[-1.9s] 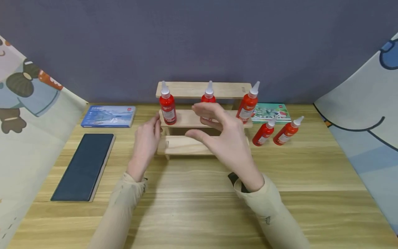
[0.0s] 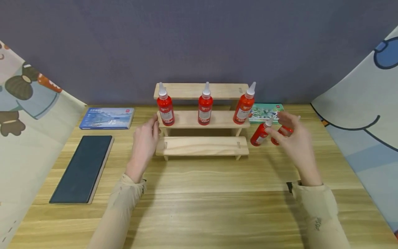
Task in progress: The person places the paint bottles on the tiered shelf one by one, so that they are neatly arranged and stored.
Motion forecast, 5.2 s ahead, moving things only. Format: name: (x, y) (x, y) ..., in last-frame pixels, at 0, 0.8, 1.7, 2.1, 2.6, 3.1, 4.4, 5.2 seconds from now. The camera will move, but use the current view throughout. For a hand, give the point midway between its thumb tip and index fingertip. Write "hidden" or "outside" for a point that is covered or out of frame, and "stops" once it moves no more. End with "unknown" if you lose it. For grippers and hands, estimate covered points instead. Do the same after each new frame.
red paint bottle with white nozzle: (261, 133) (261, 133) (261, 133) (261, 133) (264, 131) (261, 128) (242, 136) (242, 137)
right hand: (276, 120) (270, 126) (268, 129) (268, 129) (272, 126) (270, 122) (248, 132) (257, 126)

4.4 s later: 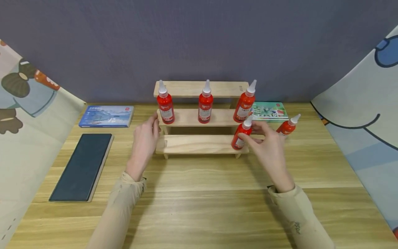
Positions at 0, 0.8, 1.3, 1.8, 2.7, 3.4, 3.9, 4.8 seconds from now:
red paint bottle with white nozzle: (286, 129) (286, 129) (286, 129) (286, 129) (286, 129) (287, 129) (285, 130) (295, 121)
right hand: (248, 130) (258, 124) (310, 107) (314, 109) (295, 121) (290, 126) (289, 126) (297, 118)

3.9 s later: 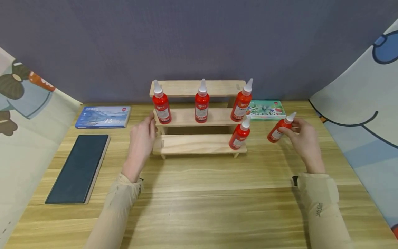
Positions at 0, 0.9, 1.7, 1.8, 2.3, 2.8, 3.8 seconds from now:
red paint bottle with white nozzle: (280, 129) (287, 121) (278, 127) (275, 128) (248, 133) (227, 134) hidden
right hand: (287, 124) (294, 116) (287, 124) (284, 125) (253, 131) (229, 130) unknown

